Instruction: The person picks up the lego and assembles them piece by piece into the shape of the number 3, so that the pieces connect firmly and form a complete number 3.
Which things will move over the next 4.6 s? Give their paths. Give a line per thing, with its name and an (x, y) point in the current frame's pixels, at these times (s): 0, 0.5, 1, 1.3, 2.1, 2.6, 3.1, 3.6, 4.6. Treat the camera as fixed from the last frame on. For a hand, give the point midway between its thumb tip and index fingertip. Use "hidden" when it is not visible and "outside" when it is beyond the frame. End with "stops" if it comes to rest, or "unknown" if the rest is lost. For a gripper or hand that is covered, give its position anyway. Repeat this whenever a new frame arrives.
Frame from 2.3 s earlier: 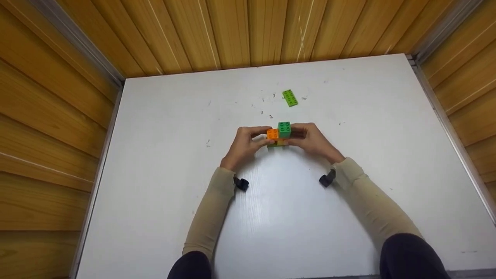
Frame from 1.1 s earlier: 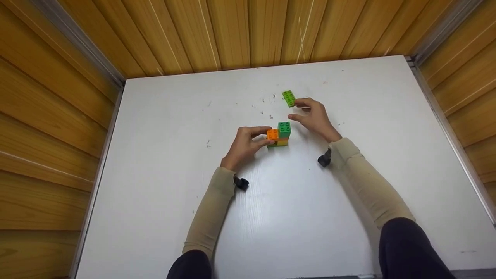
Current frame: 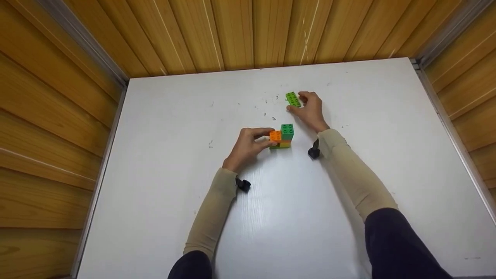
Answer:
lime green flat lego plate: (293, 100) (293, 99) (294, 99) (294, 98) (293, 95) (293, 93) (294, 91) (290, 92) (283, 106)
right hand: (297, 102) (297, 103) (298, 103) (298, 102) (297, 98) (298, 96) (299, 94) (296, 96) (288, 110)

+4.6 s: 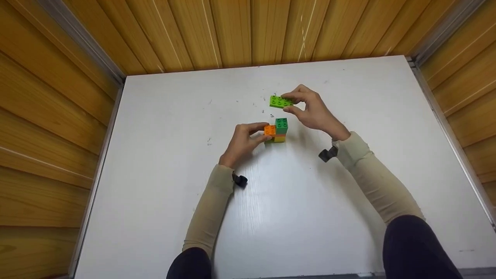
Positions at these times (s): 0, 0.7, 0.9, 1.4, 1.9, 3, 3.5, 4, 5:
lime green flat lego plate: (281, 102) (278, 111) (278, 113) (277, 119) (276, 121) stops
right hand: (286, 106) (283, 114) (282, 117) (282, 123) stops

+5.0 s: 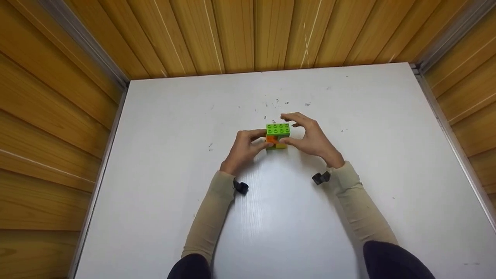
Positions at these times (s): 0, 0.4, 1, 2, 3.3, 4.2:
lime green flat lego plate: (278, 129) (278, 129) (278, 128) (279, 111) (271, 118) (271, 121)

